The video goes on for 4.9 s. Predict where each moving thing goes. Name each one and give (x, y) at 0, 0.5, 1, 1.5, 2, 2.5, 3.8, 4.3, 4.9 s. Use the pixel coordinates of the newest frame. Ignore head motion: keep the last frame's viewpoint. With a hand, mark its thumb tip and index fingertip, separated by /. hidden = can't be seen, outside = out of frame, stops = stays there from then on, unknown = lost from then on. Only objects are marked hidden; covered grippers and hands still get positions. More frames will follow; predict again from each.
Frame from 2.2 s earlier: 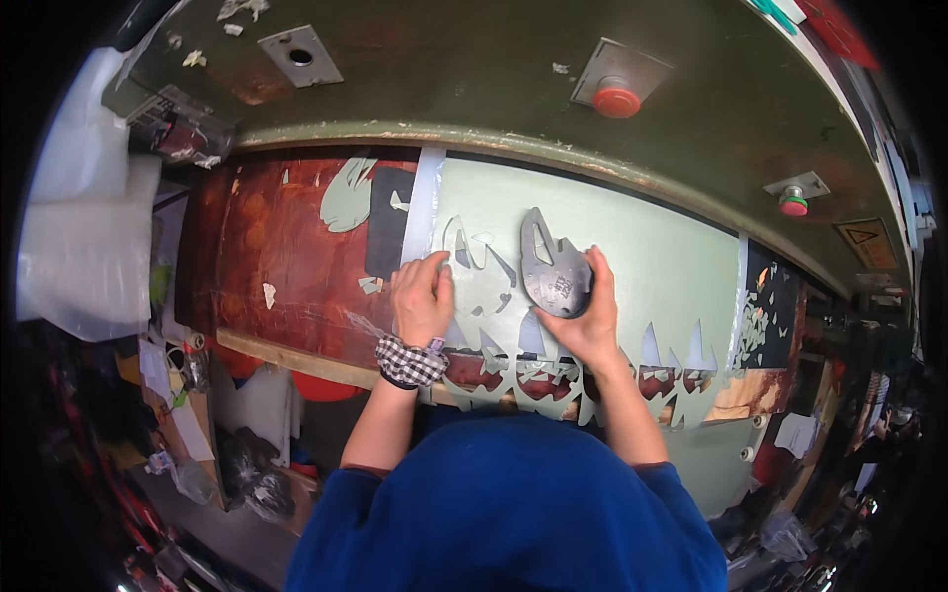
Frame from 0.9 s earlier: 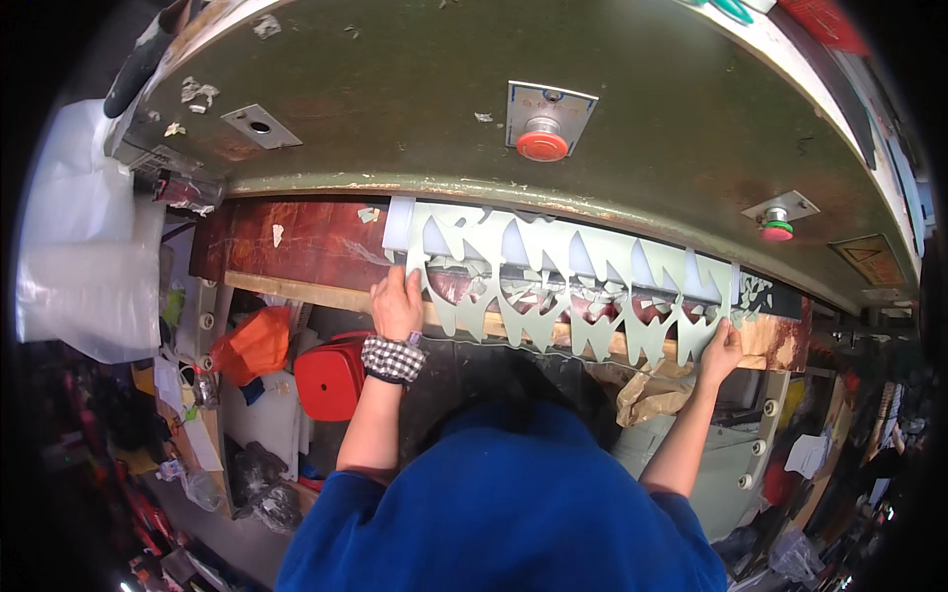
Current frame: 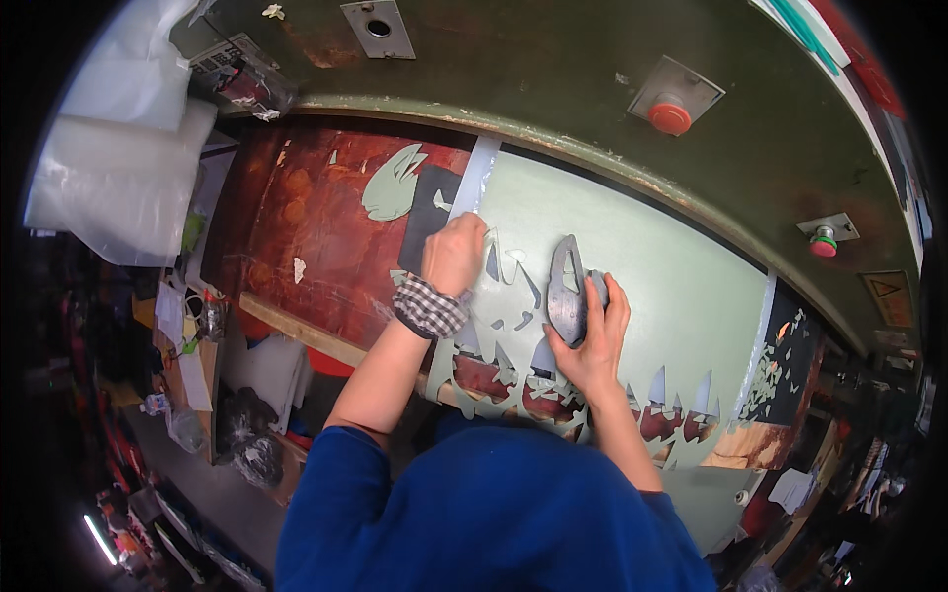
dark metal cutting die: (569, 297) (597, 274) (627, 299) (630, 256) (630, 256) (630, 256) (730, 438) (665, 343) (669, 334)
pale green sheet with cutouts: (604, 302) (604, 302) (604, 302) (599, 274) (618, 273) (603, 293) (615, 327) (615, 327) (578, 311)
white cutting board: (604, 281) (604, 281) (604, 281) (603, 255) (621, 250) (608, 271) (620, 312) (620, 312) (586, 288)
left hand: (475, 227)/(473, 225) (569, 288)/(563, 283) (526, 276)/(525, 272) (436, 263)/(430, 279) (456, 237)/(444, 249) (418, 289)/(417, 298) (649, 322)/(657, 279) (527, 346)/(535, 336) (422, 270)/(417, 286)
right hand: (556, 324)/(591, 278) (601, 311)/(642, 265) (612, 326)/(669, 285) (793, 237)/(839, 270) (757, 326)/(762, 332) (714, 349)/(752, 343) (740, 468)/(738, 433) (649, 371)/(710, 342) (787, 289)/(837, 322)

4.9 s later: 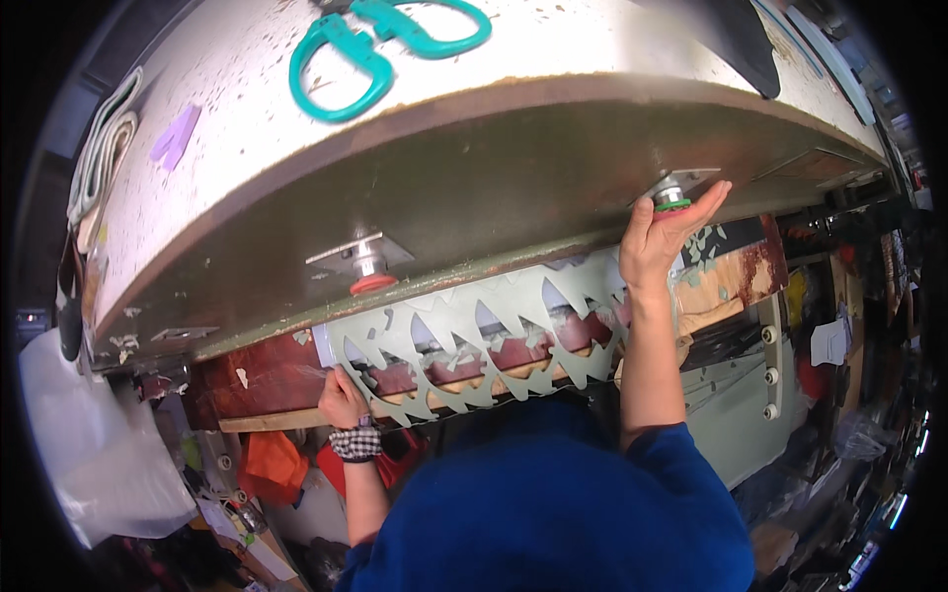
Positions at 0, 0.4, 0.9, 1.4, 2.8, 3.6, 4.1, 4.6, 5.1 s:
dark metal cutting die: (573, 295) (569, 289) (565, 281) (594, 300) (641, 286) (634, 283) (630, 282) (629, 282) (679, 271)
pale green sheet with cutouts: (481, 326) (503, 322) (499, 319) (501, 321) (507, 329) (507, 317) (504, 319) (494, 284) (494, 284)
white cutting board: (477, 302) (497, 295) (495, 297) (500, 315) (505, 311) (504, 290) (502, 294) (489, 266) (489, 266)
left hand: (339, 367)/(346, 379) (339, 363)/(344, 378) (346, 413)/(353, 417) (524, 332)/(523, 322) (363, 397)/(349, 391) (341, 362)/(342, 363) (357, 419)/(370, 418) (363, 377)/(346, 367) (621, 279)/(615, 287)
right hand: (630, 190)/(718, 177) (667, 269)/(685, 262) (646, 323)/(679, 295) (584, 335)/(633, 275) (646, 278)/(699, 237) (663, 273)/(685, 265) (677, 346)/(683, 342) (618, 311)/(652, 259) (706, 294)/(694, 261)

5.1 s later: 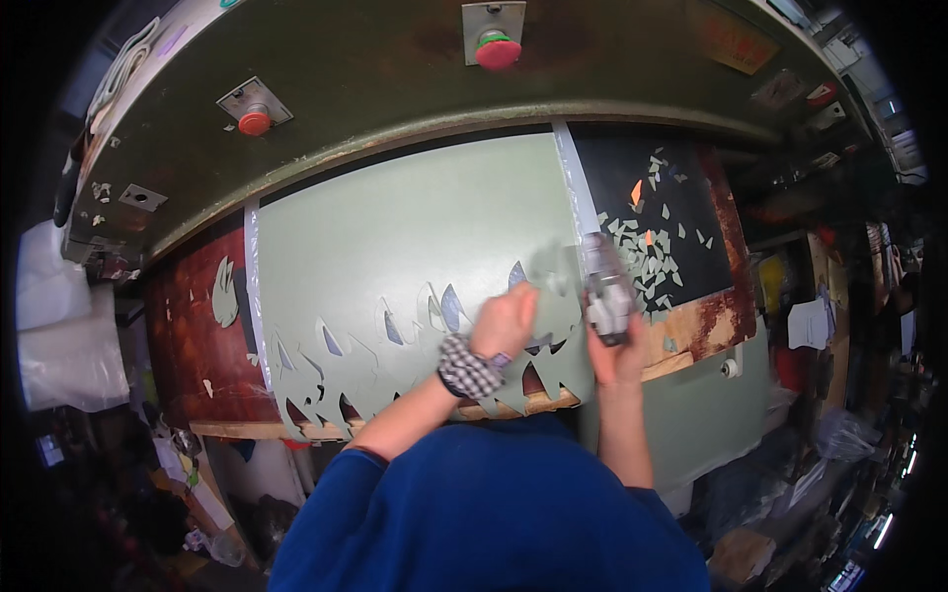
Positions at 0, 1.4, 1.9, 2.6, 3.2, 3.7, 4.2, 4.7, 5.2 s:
dark metal cutting die: (606, 290) (661, 360) (661, 360) (661, 360) (661, 360) (661, 360) (661, 360) (661, 360) (662, 316)
stack of pale green cut pieces: (554, 269) (384, 327) (358, 308) (222, 325) (299, 370) (342, 463) (300, 433) (231, 362) (235, 371)
left hand: (531, 297)/(527, 304) (377, 360)/(372, 338) (343, 342)/(339, 330) (250, 374)/(223, 358) (285, 403)/(286, 379) (316, 483)/(327, 485) (276, 464)/(279, 463) (256, 386)/(241, 366) (284, 395)/(271, 391)
right hand: (633, 320)/(630, 278) (468, 399)/(471, 375) (461, 390)/(474, 377) (468, 396)/(479, 392) (465, 401)/(474, 395) (330, 456)/(352, 440) (455, 331)/(451, 376) (613, 344)/(621, 342) (641, 330)/(681, 311)

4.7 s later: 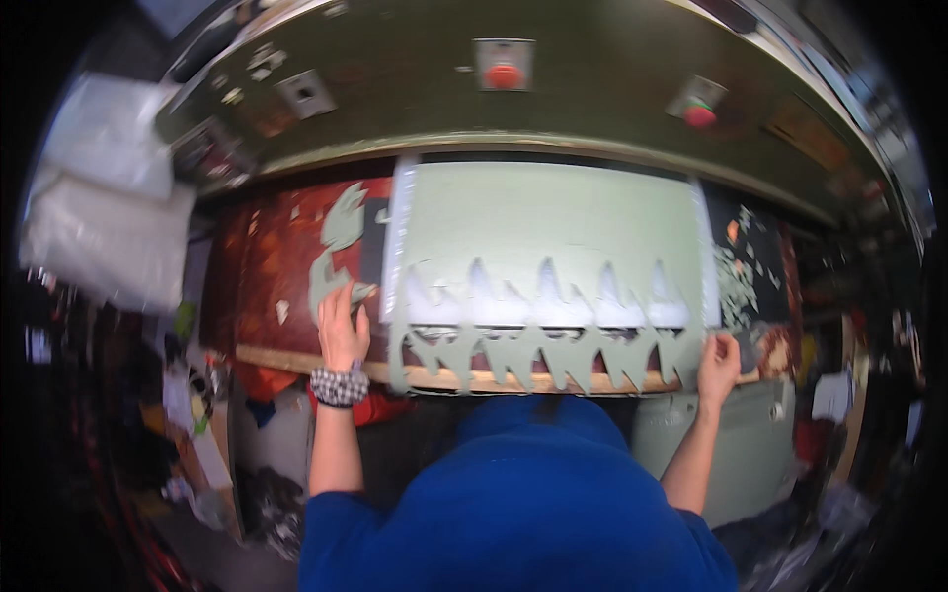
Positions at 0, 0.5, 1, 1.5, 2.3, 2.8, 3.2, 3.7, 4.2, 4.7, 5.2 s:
dark metal cutting die: (745, 351) (744, 324) (762, 360) (765, 375) (412, 272) (447, 234) (447, 234) (447, 234) (442, 283) (457, 260) (477, 275)
pale green sheet with cutouts: (548, 266) (541, 264) (550, 275) (550, 275) (550, 275) (549, 276) (540, 263) (545, 291) (488, 267) stops
white cutting board: (548, 246) (543, 241) (547, 259) (547, 259) (547, 259) (546, 258) (539, 243) (556, 257) (499, 257) stops
left hand: (361, 315)/(354, 289) (393, 332)/(378, 325) (593, 279)/(580, 240) (531, 267)/(524, 244) (414, 321)/(399, 291) (407, 305)/(403, 313) (417, 263)/(416, 268) (449, 298)/(446, 306) (422, 313)/(419, 299) (422, 288)/(418, 289) (399, 292)/(393, 279)
right hand: (711, 337)/(716, 337) (723, 339)/(755, 326) (771, 364)/(769, 350) (780, 388)/(761, 351) (428, 311)/(436, 244) (722, 177)/(766, 189) (716, 239)/(747, 233) (686, 230)/(703, 217) (451, 313)/(471, 248) (476, 280)/(501, 236) (485, 319)/(505, 247)

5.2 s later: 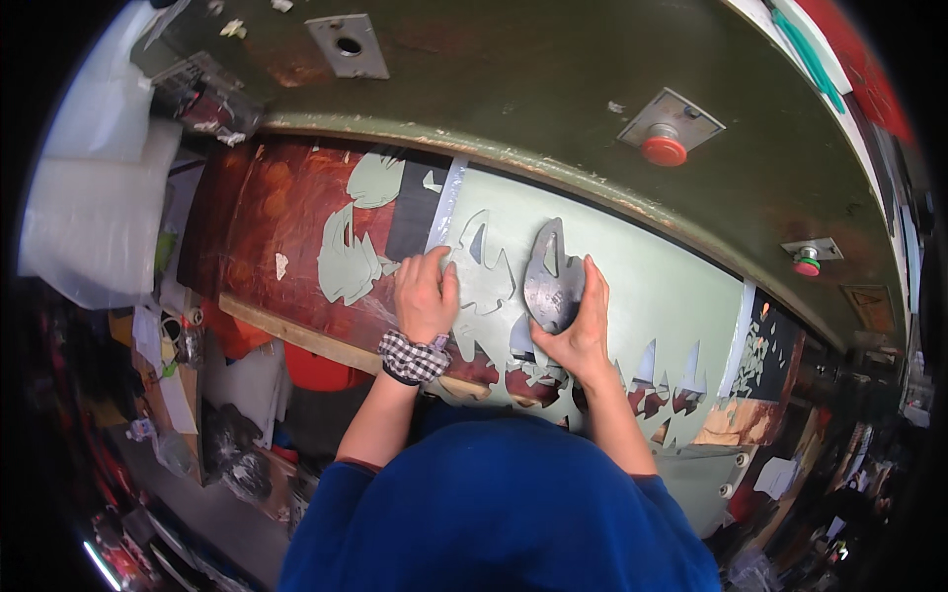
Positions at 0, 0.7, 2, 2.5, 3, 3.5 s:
dark metal cutting die: (552, 281) hidden (561, 298) (631, 308) (626, 284) hidden
left hand: (450, 269)/(446, 252) (444, 238)/(432, 259) (528, 306)/(521, 305) (514, 295)/(510, 277) (420, 301)/(412, 292) (434, 250)/(426, 267)
right hand: (537, 323)/(589, 260) (762, 289)/(806, 318) (545, 333)/(609, 283) (609, 338)/(678, 297) (762, 304)/(802, 315) (764, 299)/(806, 318)

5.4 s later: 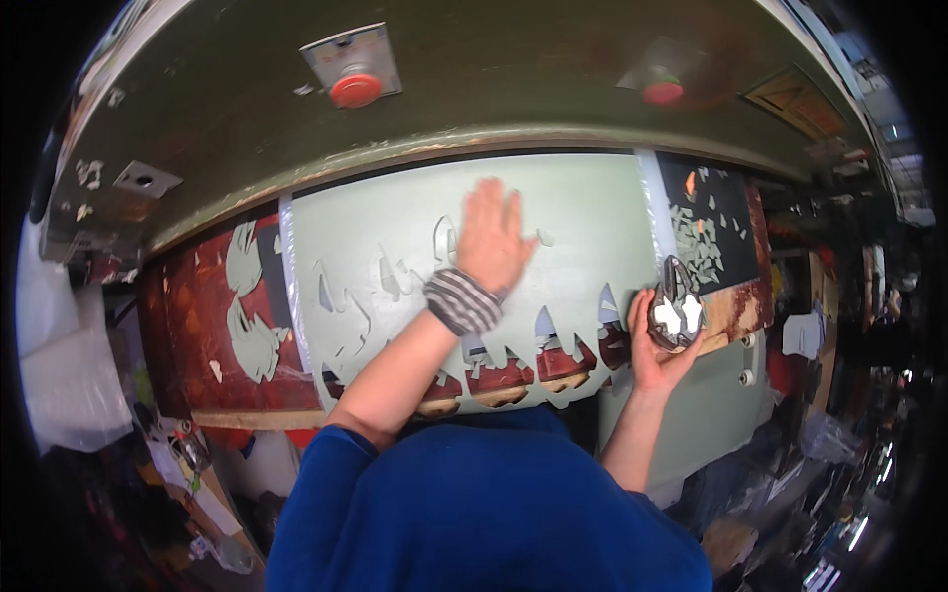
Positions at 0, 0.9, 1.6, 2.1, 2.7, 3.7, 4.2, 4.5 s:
dark metal cutting die: (675, 308) (549, 239) (549, 207) (549, 186) (563, 220) (654, 251) (637, 251) (668, 235)
pale green sheet with cutouts: (474, 271) (478, 283) (472, 255) (493, 244) (494, 232) stops
white cutting board: (474, 258) (477, 266) (469, 231) (491, 221) stops
left hand: (531, 247)/(517, 205) (325, 354)/(315, 342) (303, 271)/(307, 274) (309, 306)/(320, 317) (455, 257)/(452, 247) (665, 255)/(663, 239) (636, 253)/(636, 239) (587, 297)/(574, 293)
right hand: (707, 323)/(678, 288) (553, 254)/(611, 192) (663, 174)/(707, 171) (674, 251)/(670, 258) (558, 253)/(608, 190) (696, 266)/(669, 237) (679, 270)/(644, 238) (697, 253)/(679, 220)

